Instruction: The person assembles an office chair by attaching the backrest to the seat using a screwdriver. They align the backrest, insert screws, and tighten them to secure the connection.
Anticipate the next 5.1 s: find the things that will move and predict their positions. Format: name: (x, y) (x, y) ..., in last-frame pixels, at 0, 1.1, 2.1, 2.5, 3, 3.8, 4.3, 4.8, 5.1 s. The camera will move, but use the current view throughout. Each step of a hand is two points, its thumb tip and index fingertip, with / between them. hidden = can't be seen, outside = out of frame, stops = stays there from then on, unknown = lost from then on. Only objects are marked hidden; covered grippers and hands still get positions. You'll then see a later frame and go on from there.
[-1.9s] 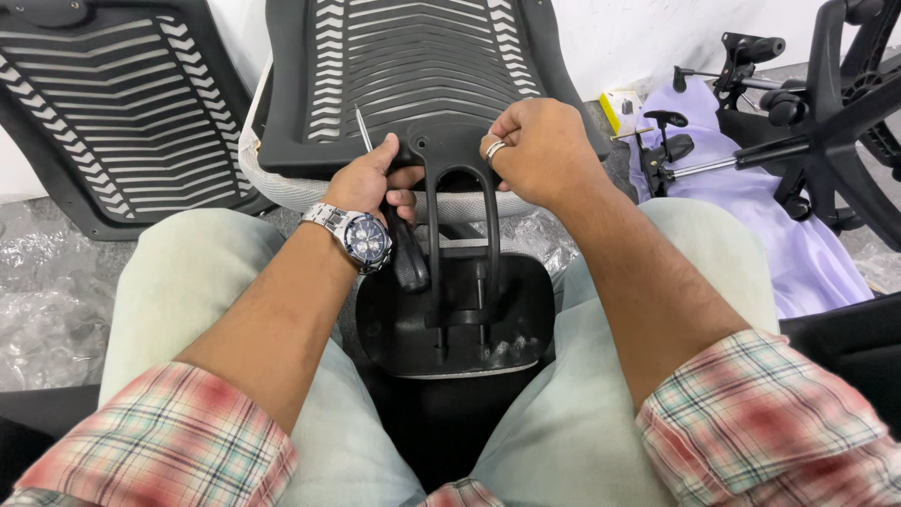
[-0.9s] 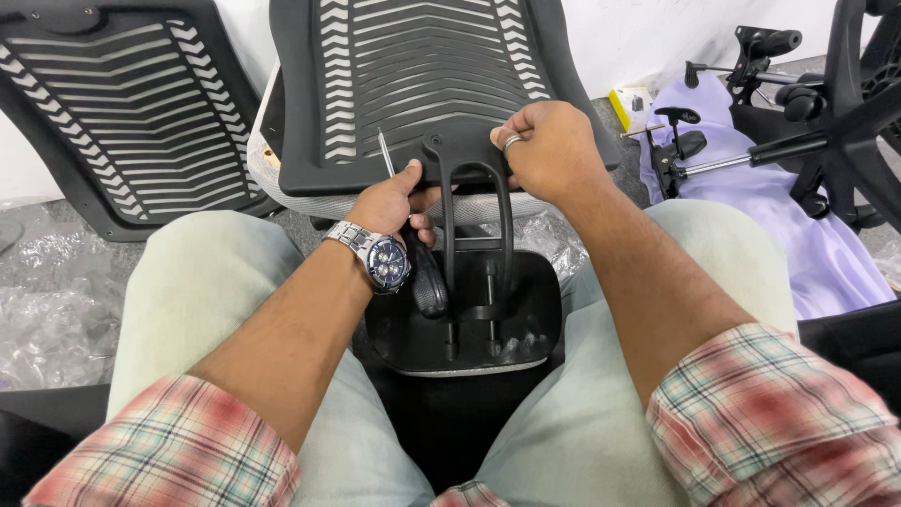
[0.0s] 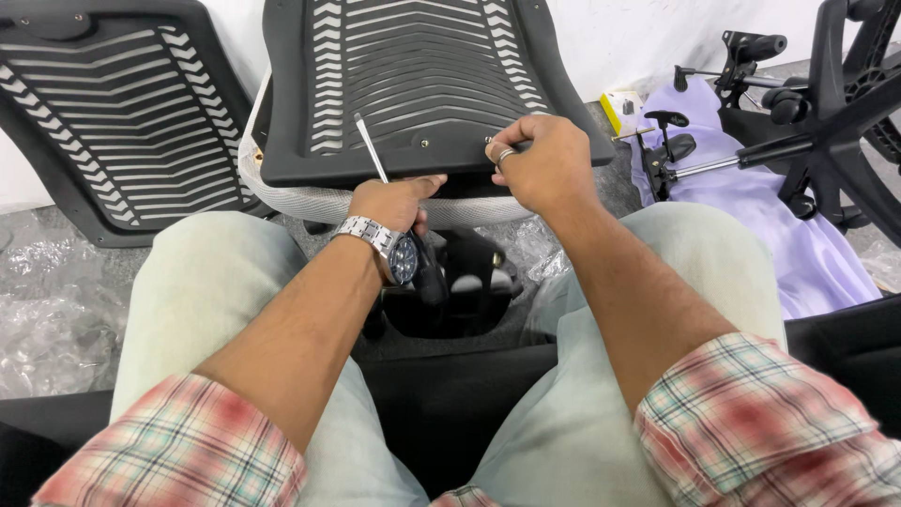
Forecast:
black-handled flathead screwdriver: (403, 225) (362, 287) (222, 184) (284, 186) (314, 220) (334, 213) (338, 203) (329, 219) (311, 235)
brass screw: (489, 139) hidden hidden hidden (399, 228) (393, 189) (398, 192) (403, 196) (406, 198)
left hand: (439, 182)/(438, 193) (389, 229)/(383, 240) (222, 114)/(227, 136) (288, 133)/(288, 151) (326, 174)/(328, 183) (363, 181)/(356, 193) (362, 169)/(361, 185) (346, 180)/(350, 191) (316, 211)/(319, 207)
right hand: (490, 147)/(494, 151) (453, 282)/(460, 292) (375, 272)/(376, 263) (393, 253)/(395, 240) (404, 231)/(407, 217) (394, 193)/(403, 168) (401, 174)/(405, 168) (413, 175)/(404, 176) (398, 178)/(403, 185)

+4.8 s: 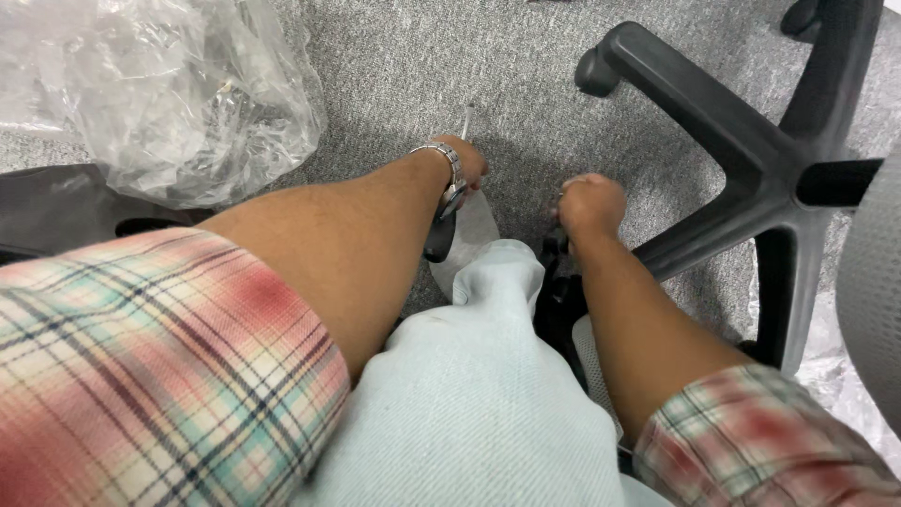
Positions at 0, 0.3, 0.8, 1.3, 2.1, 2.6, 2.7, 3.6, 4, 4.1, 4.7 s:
black-handled flathead screwdriver: (449, 208) (419, 213) (176, 109) (328, 205) (301, 160) (308, 164) (311, 172) (480, 317) (501, 373) (518, 386) (562, 372)
headrest with black bracket: (572, 331) (572, 331) (514, 312) (482, 312) (496, 327) (508, 370) (528, 378) outside hidden hidden hidden
brass screw: (556, 220) (562, 228) hidden hidden hidden hidden hidden hidden hidden hidden (730, 432)
left hand: (485, 170)/(484, 182) (434, 188)/(437, 182) (312, 159)/(305, 150) (359, 167)/(351, 185) (362, 150)/(336, 165) (384, 175)/(363, 189) (395, 175)/(373, 193) (578, 227)/(565, 265) (575, 264)/(581, 312) (603, 278)/(591, 329) (665, 287)/(621, 340)
right hand: (574, 192)/(562, 190) (561, 199)/(565, 212) (491, 259)/(531, 292) (473, 313)/(514, 316) (523, 349)/(551, 338) (582, 399)/(576, 362) (588, 399)/(591, 387) (676, 467)/(702, 456) (730, 461)/(738, 448) (729, 461)/(724, 428) (715, 371)/(680, 385)

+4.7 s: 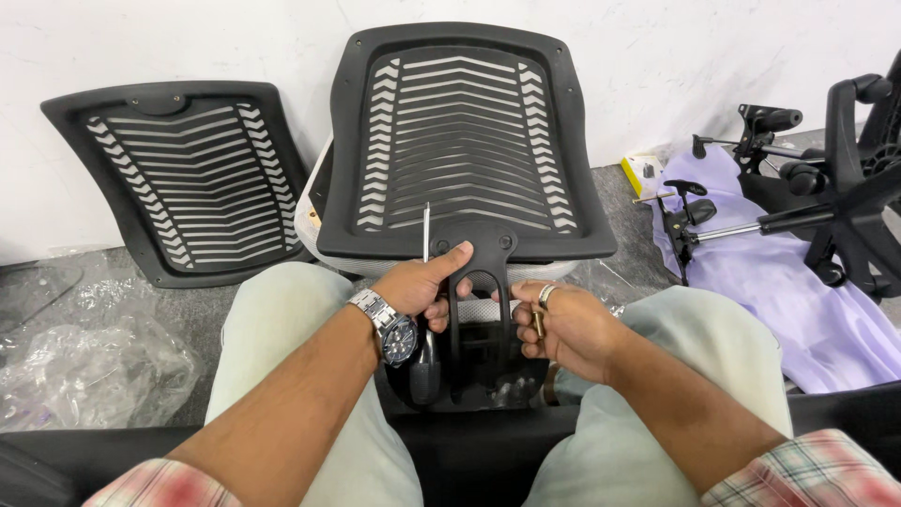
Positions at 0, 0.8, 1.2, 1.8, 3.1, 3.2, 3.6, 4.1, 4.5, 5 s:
black-handled flathead screwdriver: (427, 317) (422, 291) (438, 304) (432, 303) (440, 278) (440, 273) (433, 253) stops
headrest with black bracket: (476, 345) (471, 365) (477, 363) stops
brass screw: (539, 323) hidden hidden hidden hidden hidden hidden (564, 252) (519, 216) hidden
left hand: (468, 243)/(459, 286) (456, 215)/(473, 256) (468, 229)/(485, 262) (469, 227)/(477, 260) (476, 214)/(485, 239) (476, 218)/(485, 239) (478, 222)/(484, 238) (476, 223)/(484, 240) stops
right hand: (517, 286)/(503, 303) (502, 239)/(495, 279) (507, 246)/(501, 283) (537, 210)/(526, 245) (543, 225)/(518, 257) (543, 227)/(538, 259) (538, 222)/(513, 264) (568, 243)/(545, 226) (526, 205)/(528, 180) (507, 212)/(499, 209)

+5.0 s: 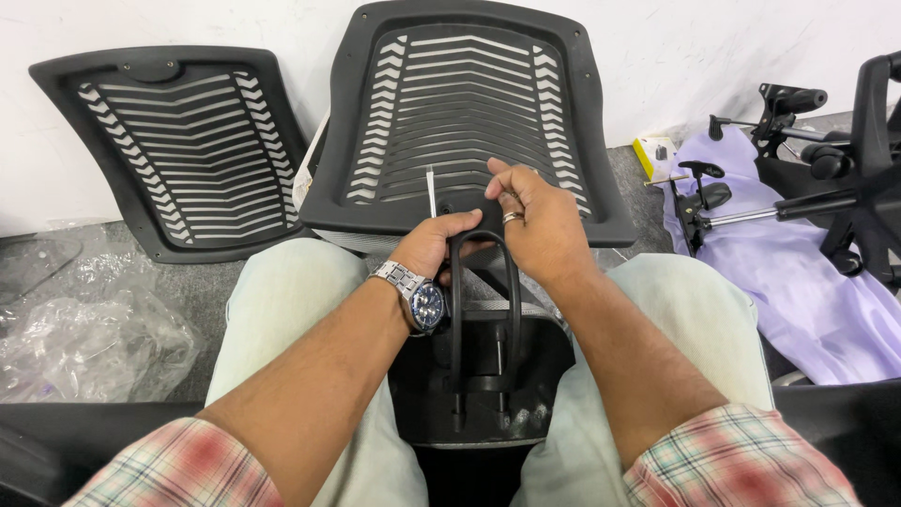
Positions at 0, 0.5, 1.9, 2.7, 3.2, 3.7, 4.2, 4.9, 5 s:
black-handled flathead screwdriver: (435, 239) (433, 240) (442, 274) (446, 270) (448, 269) (448, 269) (451, 269) stops
left hand: (477, 212)/(485, 238) (477, 209)/(488, 235) (481, 195)/(493, 227) (488, 201)/(492, 223) (489, 200)/(492, 225) (490, 201)/(494, 222) (485, 189)/(494, 220) stops
right hand: (507, 201)/(500, 198) (505, 213)/(509, 197) (507, 202)/(515, 207) (510, 202)/(518, 191) (506, 201)/(521, 181) (510, 201)/(524, 206) (512, 199)/(527, 202) (512, 195)/(528, 199) (508, 198)/(520, 177)

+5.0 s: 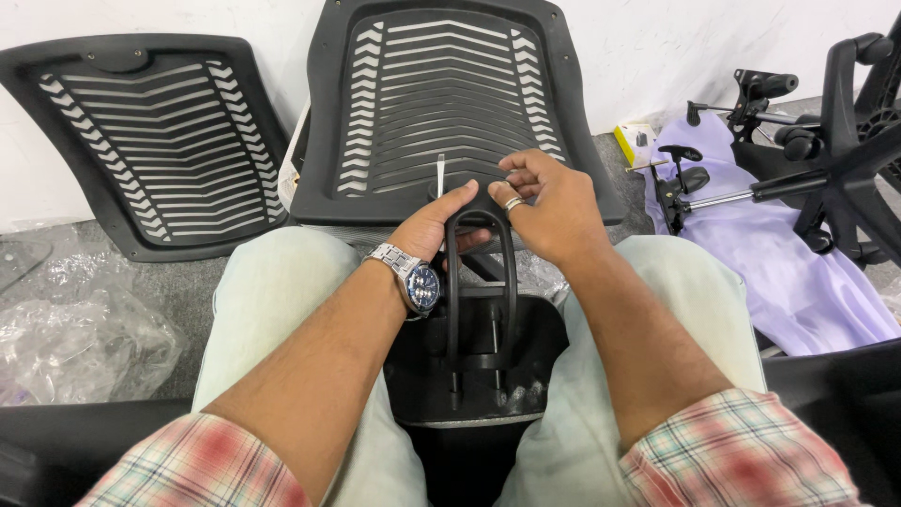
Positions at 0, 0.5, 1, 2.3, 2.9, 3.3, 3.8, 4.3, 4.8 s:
right hand: (493, 187)/(504, 166) (494, 188)/(507, 177) (494, 190)/(507, 173) (498, 191)/(499, 187) (499, 187)/(500, 186) (500, 191)/(492, 185) (500, 188)/(497, 170) (496, 186)/(507, 190) (499, 184)/(503, 189)

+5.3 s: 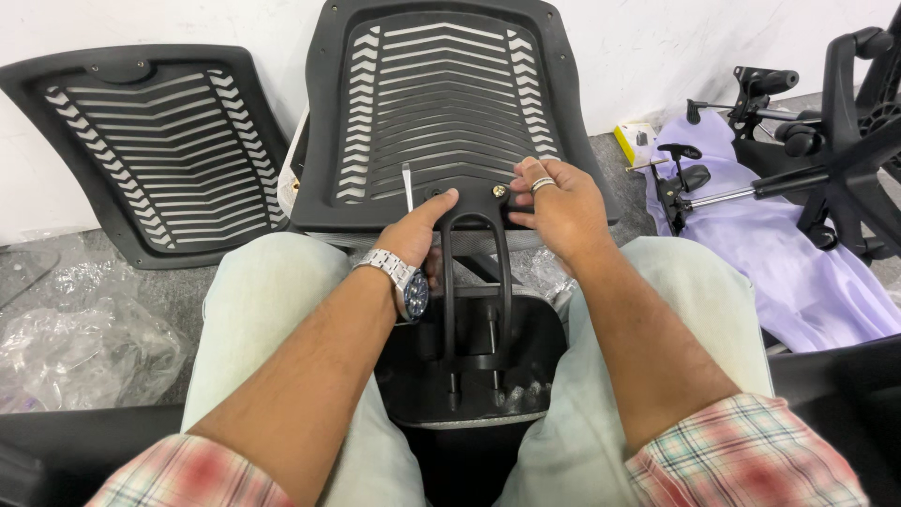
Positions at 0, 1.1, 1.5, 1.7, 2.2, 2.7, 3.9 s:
black-handled flathead screwdriver: (418, 261) (649, 365) (805, 460) (834, 487) (783, 487) (755, 470) (789, 419)
metal hex key: hidden (704, 333) (875, 404) (865, 423) (843, 462) (826, 493) hidden
left hand: (454, 189)/(451, 229) (765, 293)/(746, 336) outside/(890, 433) outside (845, 451)/(836, 465) (817, 438)/(808, 459) outside/(879, 432)
right hand: (528, 162)/(512, 173) (745, 292)/(714, 277) outside/(887, 397) outside (824, 504)/(842, 502) (795, 499)/(839, 501) outside/(883, 435)

